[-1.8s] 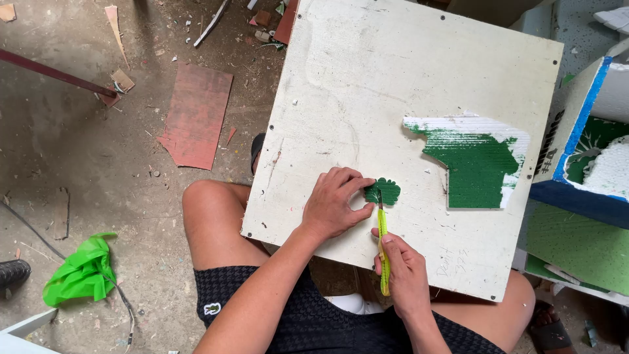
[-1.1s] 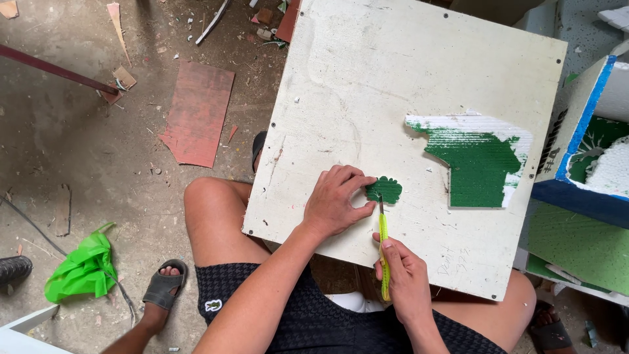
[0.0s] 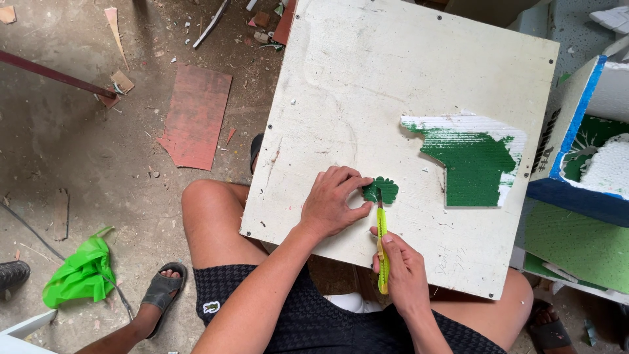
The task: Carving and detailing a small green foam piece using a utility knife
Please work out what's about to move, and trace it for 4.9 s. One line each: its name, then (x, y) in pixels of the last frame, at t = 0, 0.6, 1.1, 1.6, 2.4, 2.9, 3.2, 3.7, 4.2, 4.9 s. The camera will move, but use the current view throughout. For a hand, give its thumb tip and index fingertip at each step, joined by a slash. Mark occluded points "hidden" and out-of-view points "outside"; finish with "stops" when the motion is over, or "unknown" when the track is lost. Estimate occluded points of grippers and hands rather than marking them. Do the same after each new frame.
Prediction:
right hand: (387, 235)/(368, 230) (384, 237)/(367, 234) (398, 243)/(377, 233) (395, 238)/(375, 232) (391, 236)/(374, 227) (392, 238)/(371, 231) (391, 240)/(371, 234) (397, 246)/(375, 238) (393, 237)/(373, 228) (391, 238)/(370, 231)

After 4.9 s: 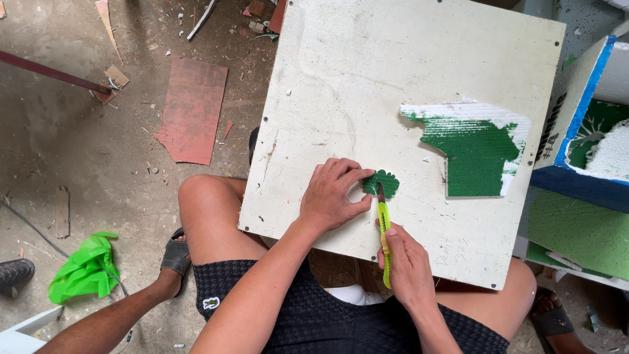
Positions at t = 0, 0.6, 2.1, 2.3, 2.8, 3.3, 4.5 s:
yellow-green utility knife: (385, 235) (376, 231) (373, 229) (373, 229) (374, 227) (379, 232) (411, 186)
right hand: (392, 230)/(370, 223) (376, 235)/(374, 231) (370, 236)/(369, 233) (369, 237)/(369, 233) (371, 235)/(370, 232) (376, 228)/(368, 232) (389, 191)/(403, 190)

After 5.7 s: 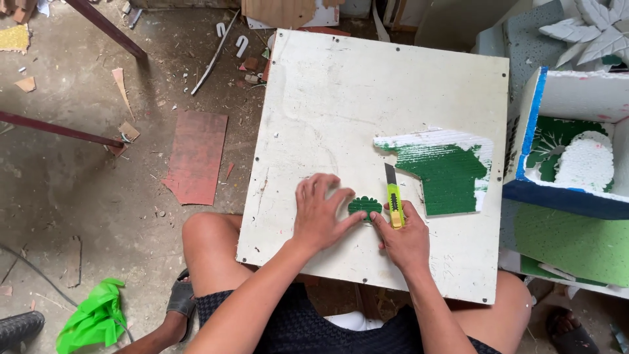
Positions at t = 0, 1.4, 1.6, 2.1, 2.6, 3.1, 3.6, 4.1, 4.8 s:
yellow-green utility knife: (395, 206) (460, 284) (418, 291) (380, 255) (371, 254) stops
right hand: (370, 216)/(384, 211) (468, 276)/(460, 270) (427, 284)/(403, 270) (386, 248)/(366, 247) (374, 243)/(358, 246) (373, 243)/(357, 246) (372, 243)/(357, 245) (372, 242)/(357, 245) (367, 240)/(356, 243)

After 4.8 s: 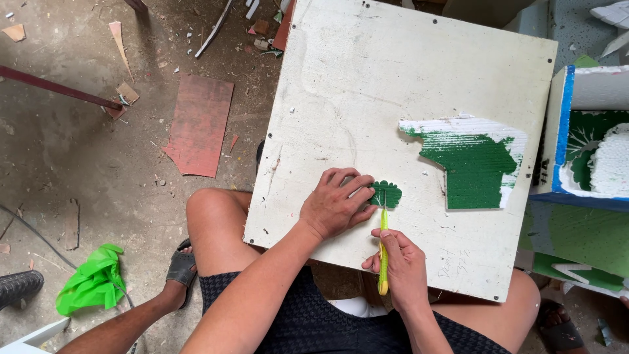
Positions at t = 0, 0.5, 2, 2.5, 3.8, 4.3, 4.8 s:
right hand: (384, 231)/(371, 232) (385, 238)/(370, 240) (395, 236)/(375, 235) (393, 235)/(374, 235) (400, 239)/(380, 239) (397, 236)/(378, 238) (395, 233)/(376, 239)

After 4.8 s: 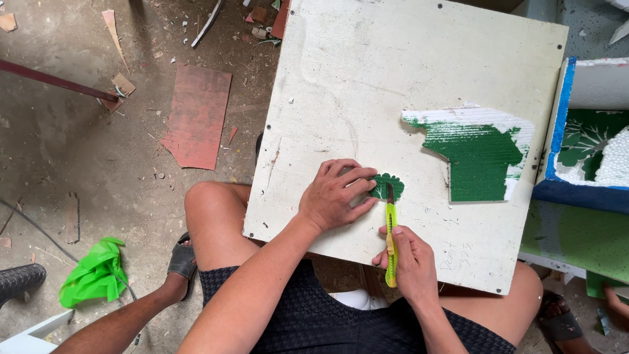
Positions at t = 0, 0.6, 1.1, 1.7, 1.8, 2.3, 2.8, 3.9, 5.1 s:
yellow-green utility knife: (391, 236) (389, 236) (388, 240) (389, 247) (389, 248) (394, 237) (392, 237) (379, 242) (400, 245)
right hand: (397, 227)/(378, 233) (395, 228)/(376, 237) (396, 231)/(376, 241) (395, 238)/(375, 249) (395, 240)/(376, 251) (401, 229)/(379, 233) (399, 227)/(377, 234) (375, 235)/(373, 243) (406, 244)/(387, 243)

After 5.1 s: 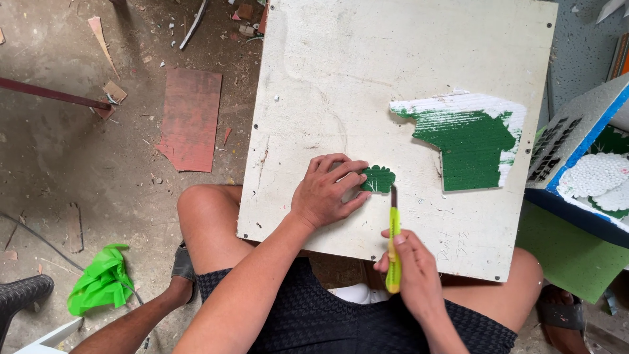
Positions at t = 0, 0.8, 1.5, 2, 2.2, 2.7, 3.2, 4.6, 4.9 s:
yellow-green utility knife: (394, 239) (393, 236) (428, 231) (414, 232) (401, 232) (392, 228) stops
left hand: (369, 192)/(360, 182) (371, 197)/(373, 173) (364, 221)/(354, 216) (371, 200)/(357, 159) (373, 191)/(371, 160) (372, 187)/(368, 161) stops
right hand: (400, 237)/(381, 237) (400, 229)/(381, 240) (440, 223)/(411, 227) (419, 228)/(402, 230) (404, 224)/(387, 221) (395, 217)/(380, 223) stops

